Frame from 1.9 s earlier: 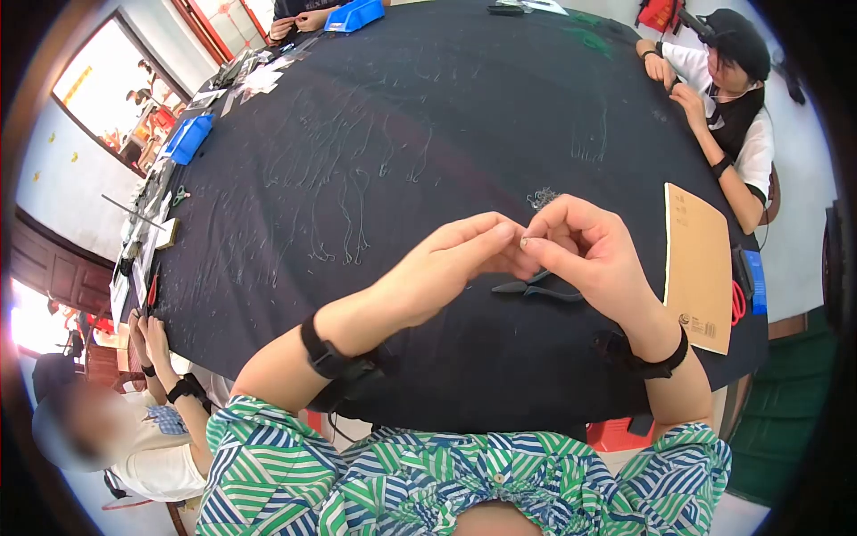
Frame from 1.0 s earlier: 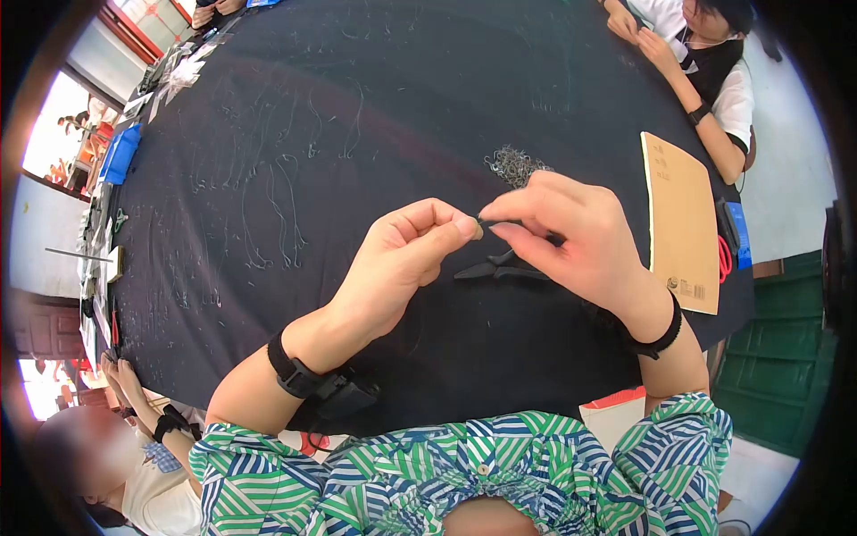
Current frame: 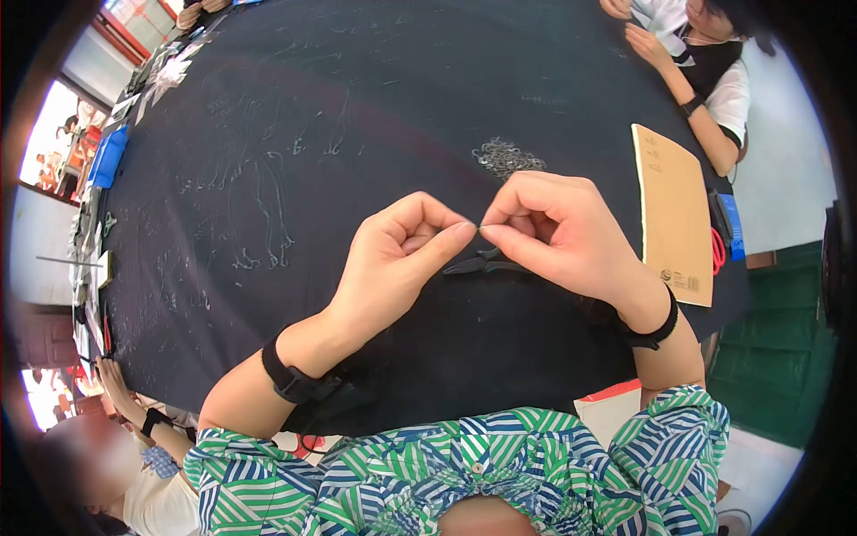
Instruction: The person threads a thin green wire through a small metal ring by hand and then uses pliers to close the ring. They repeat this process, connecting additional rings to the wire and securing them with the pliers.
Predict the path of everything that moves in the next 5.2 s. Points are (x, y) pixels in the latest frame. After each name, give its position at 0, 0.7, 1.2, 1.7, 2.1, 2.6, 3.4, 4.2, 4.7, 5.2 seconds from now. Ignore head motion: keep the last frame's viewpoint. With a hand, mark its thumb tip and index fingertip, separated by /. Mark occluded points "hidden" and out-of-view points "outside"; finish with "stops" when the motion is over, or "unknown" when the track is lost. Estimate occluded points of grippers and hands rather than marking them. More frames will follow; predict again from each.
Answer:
thin green wire: (478, 228) (469, 219) (465, 217) (433, 190) (445, 200) (447, 201) (451, 204) (462, 215) (463, 214) (453, 215)
small metal hook-shaped ring: hidden hidden hidden (497, 191) (450, 207) (452, 203) (467, 198) (465, 215) (467, 213) (454, 216)
left hand: (462, 229)/(459, 232) (459, 216)/(458, 225) (453, 214)/(453, 222) (420, 194)/(429, 200) (431, 200)/(441, 211) (433, 197)/(437, 213) (438, 206)/(444, 217) (446, 217)/(458, 224) (446, 217)/(451, 226) (442, 218)/(450, 226)
right hand: (501, 231)/(511, 229) (556, 181)/(554, 174) (548, 185)/(551, 179) (510, 179)/(515, 176) (471, 205)/(467, 198) (471, 208)/(472, 199) (488, 195)/(495, 188) (483, 223)/(490, 205) (484, 221)/(485, 204) (471, 227)/(473, 212)

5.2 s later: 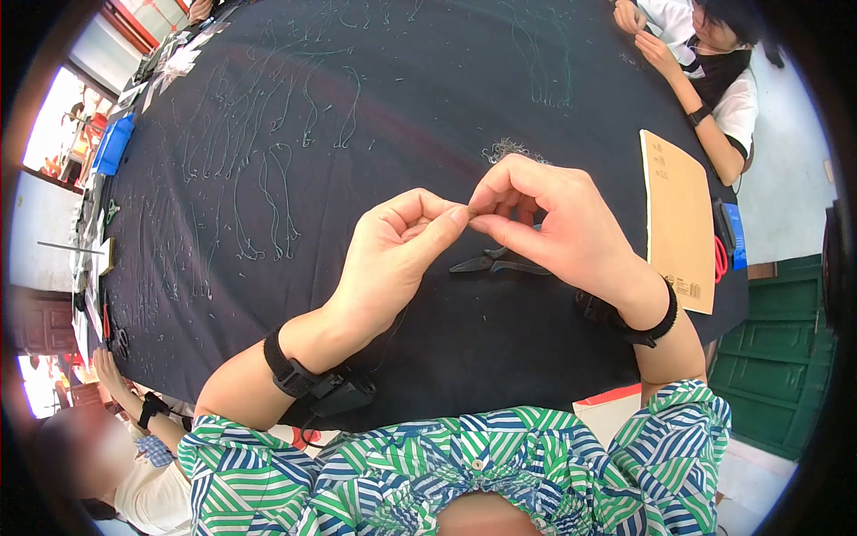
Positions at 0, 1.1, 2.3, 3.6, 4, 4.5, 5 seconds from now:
thin green wire: (467, 210) (478, 215) (477, 214) (467, 205) (453, 204) (489, 199) (481, 223)
small metal hook-shaped ring: (469, 212) (478, 215) (476, 218) (467, 203) (436, 174) (437, 177) (466, 206)
left hand: (457, 213)/(464, 222) (464, 219)/(467, 219) (463, 208)/(476, 211) (453, 202)/(458, 209) (425, 177)/(430, 178) (425, 173)/(431, 181) (455, 203)/(456, 207)
right hand: (486, 223)/(488, 209) (500, 219)/(505, 209) (504, 212)/(511, 206) (497, 192)/(470, 180) (503, 220)/(515, 237) (636, 97)/(609, 96) (517, 158)/(501, 131)

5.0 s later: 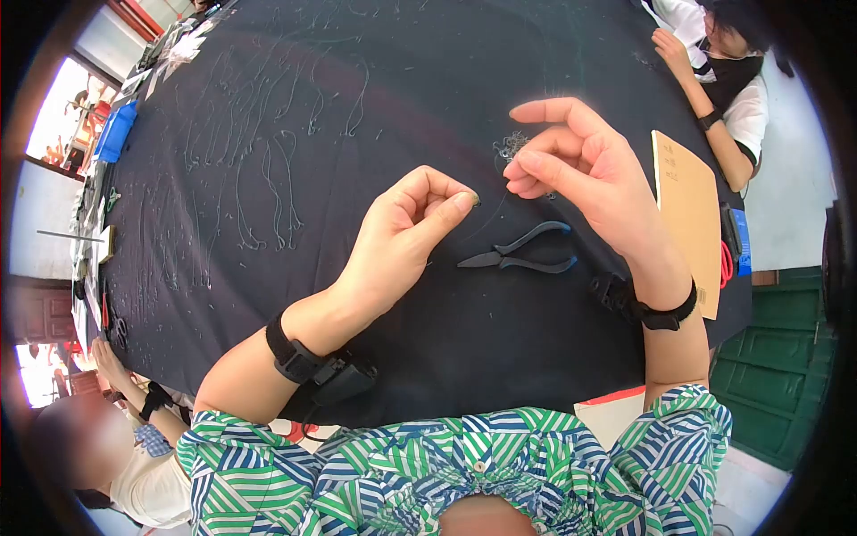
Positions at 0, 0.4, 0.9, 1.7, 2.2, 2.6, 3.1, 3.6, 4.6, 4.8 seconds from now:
small metal hook-shaped ring: (477, 200) (485, 202) (491, 206) (487, 207) (489, 204) (497, 213) (496, 210) (499, 223) (491, 215) (485, 213)
left hand: (466, 196)/(467, 200) (474, 198)/(477, 203) (472, 210)/(477, 206) (473, 210)/(473, 209) (474, 209)/(479, 208) (482, 214)/(482, 210) (480, 212)/(487, 208) (485, 226)/(486, 221) (475, 221)/(477, 221) (472, 216)/(474, 216)
right hand: (533, 152)/(516, 123) (520, 180)/(523, 178) (522, 194)/(524, 184) (516, 211)/(518, 200) (519, 200)/(524, 196) (521, 195)/(522, 193) (520, 205)/(523, 202) (512, 210)/(514, 210) (518, 212)/(521, 205) (521, 198)/(526, 195)

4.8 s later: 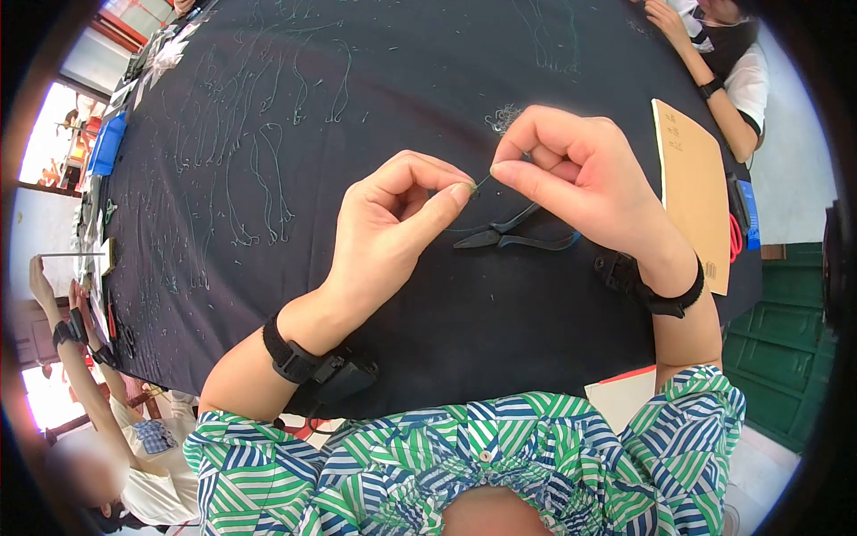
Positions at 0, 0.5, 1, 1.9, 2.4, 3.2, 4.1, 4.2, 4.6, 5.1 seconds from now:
thin green wire: (481, 184) (481, 184) (479, 183) (470, 192) (470, 191) (473, 202) (454, 198) (455, 197) (470, 181) (484, 181)
small metal hook-shaped ring: (473, 190) (481, 189) (476, 186) (469, 183) (469, 184) (462, 183) (448, 161) (447, 163) (462, 173) (467, 180)
left hand: (459, 195)/(462, 194) (461, 195)/(470, 189) (460, 193)/(467, 184) (456, 188)/(458, 190) (454, 190)/(454, 189) (452, 185)/(439, 193) (434, 167)/(421, 170) (433, 167)/(418, 171) (445, 177)/(430, 181) (450, 185)/(437, 184)
right hand: (510, 172)/(516, 168) (496, 175)/(505, 173) (499, 181)/(507, 179) (491, 195)/(491, 176) (491, 193)/(496, 181) (505, 181)/(498, 183) (477, 197)/(486, 198) (483, 195)/(494, 193) (498, 201)/(517, 193) (499, 201)/(519, 179)

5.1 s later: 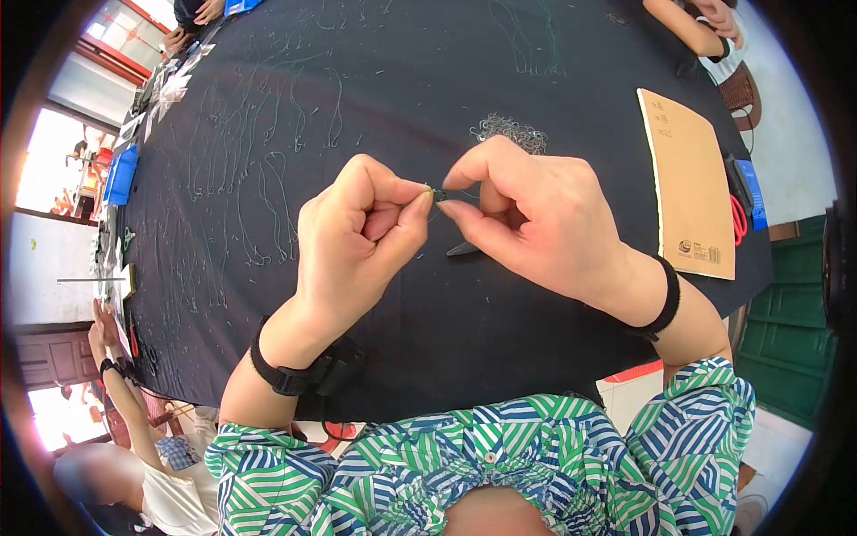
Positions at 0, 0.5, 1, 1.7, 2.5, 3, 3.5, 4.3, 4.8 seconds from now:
thin green wire: (449, 193) (439, 207) (445, 201) (439, 208) (442, 205) (438, 205) (433, 204) (439, 204) (452, 192)
small metal hook-shaped ring: (435, 193) (435, 198) (442, 205) (438, 201) (441, 206) (436, 201) (433, 192) (436, 186) (453, 199)
left hand: (421, 199)/(408, 200) (422, 206)/(407, 205) (428, 218)/(414, 212) (428, 206)/(411, 208) (425, 215)/(413, 213) (424, 206)/(412, 210) (422, 199)/(410, 202) (420, 198)/(411, 200) (439, 209)/(430, 206)
right hand: (464, 210)/(475, 187) (466, 220)/(474, 208) (474, 202)/(480, 190) (466, 216)/(470, 208) (469, 200)/(465, 194) (445, 215)/(457, 218) (461, 217)/(466, 207) (462, 226)/(473, 220) (468, 183)/(473, 178)

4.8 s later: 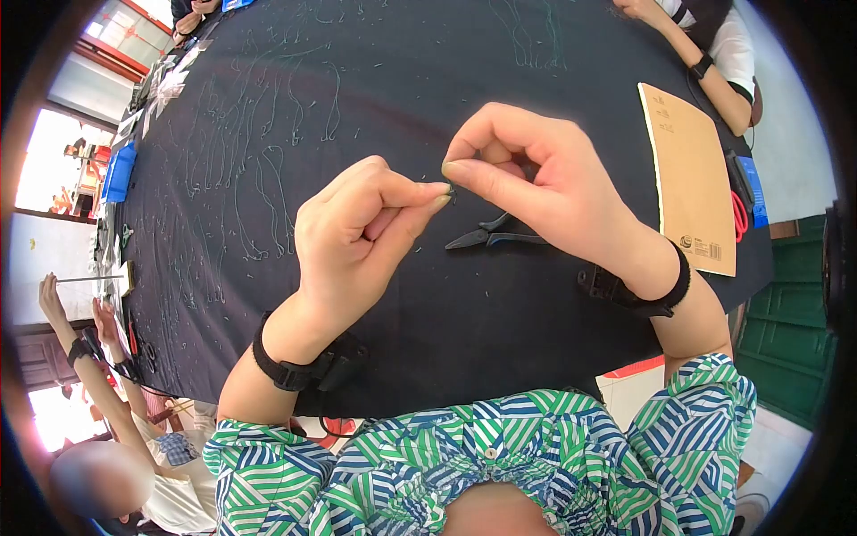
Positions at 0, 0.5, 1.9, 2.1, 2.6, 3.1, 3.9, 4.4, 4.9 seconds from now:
thin green wire: (449, 184) (436, 193) (441, 194) (434, 195) (438, 188) (419, 189) (407, 188) (372, 192) (367, 216)
small metal hook-shaped ring: (450, 192) (437, 175) (438, 190) (431, 180) (439, 193) (424, 176) (403, 168) (373, 149) (365, 138)
left hand: (435, 202)/(426, 198) (421, 189)/(415, 185) (425, 199)/(417, 196) (415, 193)/(410, 192) (427, 203)/(414, 201) (413, 191)/(403, 188) (383, 170)/(387, 167) (351, 150)/(367, 154) (350, 139)/(366, 143)
right hand: (464, 175)/(470, 170) (462, 217)/(469, 208) (450, 200)/(463, 202) (452, 224)/(464, 217) (445, 176)/(453, 178) (444, 201)/(453, 195) (429, 222)/(440, 222) (437, 293)/(430, 270) (501, 242)/(493, 213)

